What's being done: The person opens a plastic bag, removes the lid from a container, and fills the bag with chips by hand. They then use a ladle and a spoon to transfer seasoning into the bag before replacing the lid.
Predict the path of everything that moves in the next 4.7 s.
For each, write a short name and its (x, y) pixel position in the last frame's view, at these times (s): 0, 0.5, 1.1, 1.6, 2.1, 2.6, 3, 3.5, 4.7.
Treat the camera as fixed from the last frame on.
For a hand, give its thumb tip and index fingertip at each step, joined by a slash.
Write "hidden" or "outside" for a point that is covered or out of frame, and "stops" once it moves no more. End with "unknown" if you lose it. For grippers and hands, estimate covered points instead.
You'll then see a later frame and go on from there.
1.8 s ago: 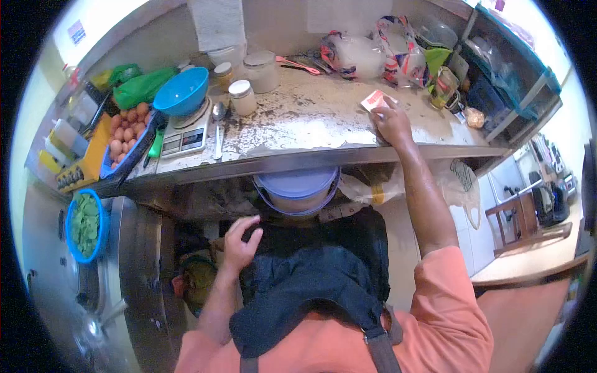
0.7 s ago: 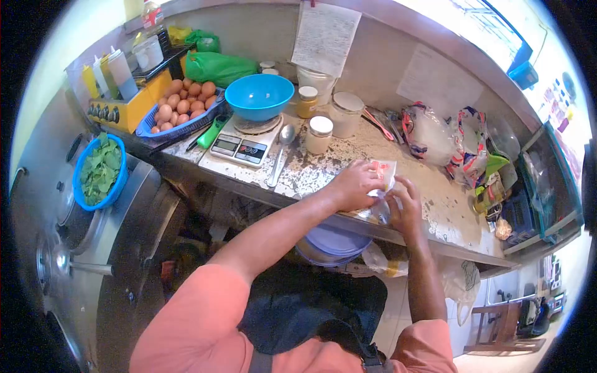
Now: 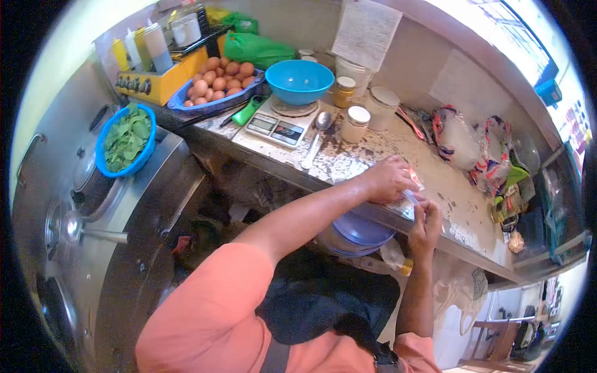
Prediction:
small clear plastic bag: (409, 202) (467, 261) (375, 279) (366, 311) (377, 287) (388, 260) (393, 281) hidden (368, 280)
round blue lid: (362, 228) (362, 228) (359, 225) (348, 251) (340, 272) (338, 276) (336, 288) (436, 257) (459, 207)
plastic bucket of chips: (354, 244) (354, 244) (353, 245) (343, 261) (337, 276) (334, 276) (341, 264) (340, 270) (342, 269)
left hand: (405, 197)/(417, 189) (410, 207)/(425, 179) (338, 247)/(353, 237) (321, 277)/(322, 262) (341, 220)/(348, 233) (351, 221)/(350, 234) (354, 231)/(354, 240) (347, 247)/(354, 230) (345, 290)/(352, 259)
right hand: (415, 206)/(417, 207) (496, 253)/(500, 247) (387, 238)/(398, 231) (367, 283)/(380, 274) (367, 266)/(378, 247) (339, 258)/(351, 232) (336, 282)/(348, 261) (482, 265)/(487, 259) (373, 280)/(376, 265)

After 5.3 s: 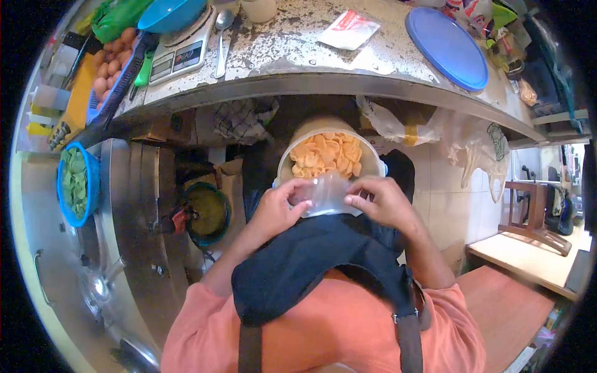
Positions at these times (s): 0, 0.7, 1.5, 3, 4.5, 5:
small clear plastic bag: (328, 193) (297, 205) (311, 193) (306, 192) (296, 204) (301, 193)
left hand: (312, 204)/(308, 188) (292, 209)/(292, 203) (302, 198)/(294, 195) (298, 198)/(290, 174) (292, 201)/(290, 187) (297, 192)/(286, 165)
right hand: (352, 196)/(352, 184) (332, 168)/(331, 159) (337, 175)/(334, 159) (316, 145)/(320, 140) (351, 209)/(341, 196) (335, 191)/(332, 184)

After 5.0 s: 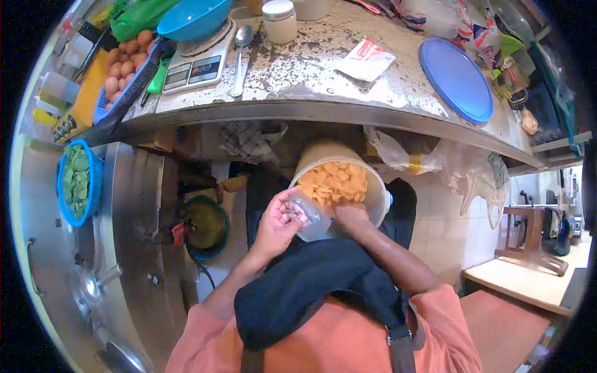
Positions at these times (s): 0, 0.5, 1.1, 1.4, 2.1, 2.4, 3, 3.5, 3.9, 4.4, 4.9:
small clear plastic bag: (309, 218) (320, 200) (327, 198) (326, 199) (321, 198) (323, 202) (312, 204) (316, 202) (304, 217) (302, 217) (328, 210)
handful of chips: hidden (348, 201) (342, 197) (345, 196) (327, 204) (341, 197) hidden hidden hidden hidden hidden
left hand: (305, 217)/(295, 190) (325, 208)/(310, 173) (331, 210)/(310, 170) (328, 212)/(305, 170) (327, 218)/(295, 175) (324, 218)/(290, 174) (324, 218)/(296, 175) (322, 219)/(280, 174) (299, 226)/(283, 196) (286, 218)/(285, 196) (326, 196)/(325, 195)
right hand: (338, 217)/(336, 210) (352, 202)/(352, 188) (344, 202)/(346, 189) (349, 203)/(350, 190) (331, 212)/(332, 200) (341, 209)/(335, 186) (302, 237)/(308, 212) (322, 211)/(323, 207) (339, 209)/(339, 197) (343, 210)/(343, 204) (335, 212)/(341, 190)

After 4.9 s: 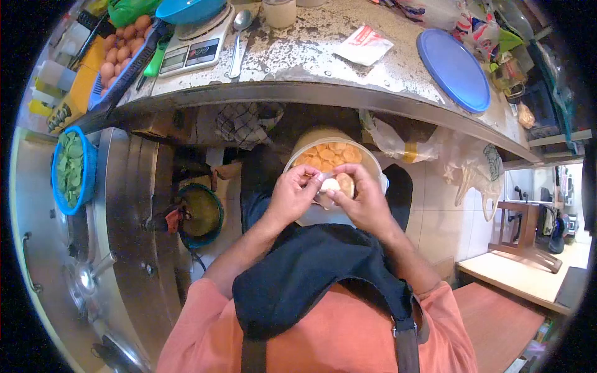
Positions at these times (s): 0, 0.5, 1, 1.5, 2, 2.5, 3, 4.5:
small clear plastic bag: (324, 193) (322, 196) (317, 205) (316, 206) (316, 196) (325, 186) (322, 189) (306, 201)
handful of chips: hidden hidden hidden hidden hidden (346, 169) (339, 182) (307, 204)
left hand: (322, 179)/(321, 178) (320, 193)/(320, 177) (311, 202)/(316, 191) (305, 203)/(304, 199) (308, 190)/(304, 187) (328, 199)/(318, 169) (321, 203)/(311, 171) (304, 211)/(293, 179)
right hand: (331, 194)/(338, 173) (334, 201)/(331, 190) (329, 211)/(325, 199) (340, 166)/(334, 141) (341, 179)/(337, 161) (349, 172)/(345, 159) (331, 193)/(334, 175) (318, 214)/(305, 194)

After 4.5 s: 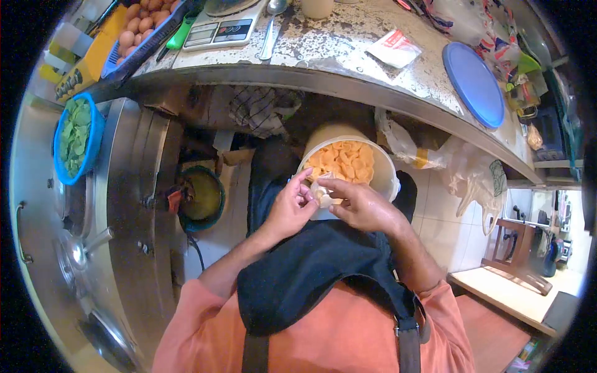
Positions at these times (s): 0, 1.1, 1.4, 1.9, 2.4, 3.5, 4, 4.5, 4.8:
small clear plastic bag: (321, 193) (336, 186) (346, 180) (341, 182) (336, 188) (333, 189) (338, 188) (352, 177) (354, 193)
handful of chips: (325, 196) (368, 172) (369, 166) (364, 165) hidden hidden hidden hidden hidden
left hand: (317, 203)/(310, 170) (328, 178)/(327, 179) (339, 177)/(338, 173) (334, 187)/(335, 168) (332, 200)/(328, 173) (325, 199)/(318, 169) (315, 173)/(314, 144) unknown
right hand: (335, 207)/(323, 185) (364, 184)/(363, 176) (365, 189)/(361, 176) (358, 187)/(356, 174) (342, 197)/(340, 192) (346, 182)/(338, 162) (351, 201)/(353, 192) (363, 195)/(369, 190) (359, 197)/(361, 190)

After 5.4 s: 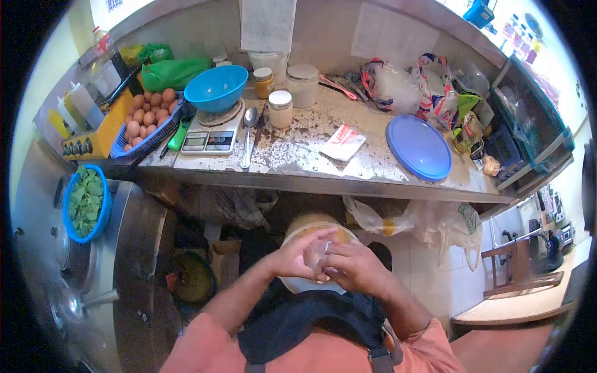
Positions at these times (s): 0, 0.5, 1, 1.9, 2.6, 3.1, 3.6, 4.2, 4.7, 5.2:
small clear plastic bag: (318, 256) (320, 269) (328, 260) (321, 240) (296, 239) (304, 230) (334, 234) (333, 259) (333, 256) (341, 262)
left hand: (324, 283)/(336, 232) (328, 282)/(333, 266) (328, 276)/(328, 268) (300, 258)/(309, 231) (328, 264)/(334, 245) (325, 260)/(339, 250) (332, 256)/(326, 261) (331, 261)/(327, 264) (332, 250)/(332, 250) (338, 253)/(342, 246)
right hand: (326, 274)/(321, 266) (325, 273)/(328, 266) (342, 252)/(343, 247) (346, 247)/(347, 239) (318, 265)/(318, 262) (330, 254)/(320, 251) (338, 271)/(336, 262) (338, 267)/(341, 257) (338, 259)/(339, 249) (344, 255)/(347, 252)

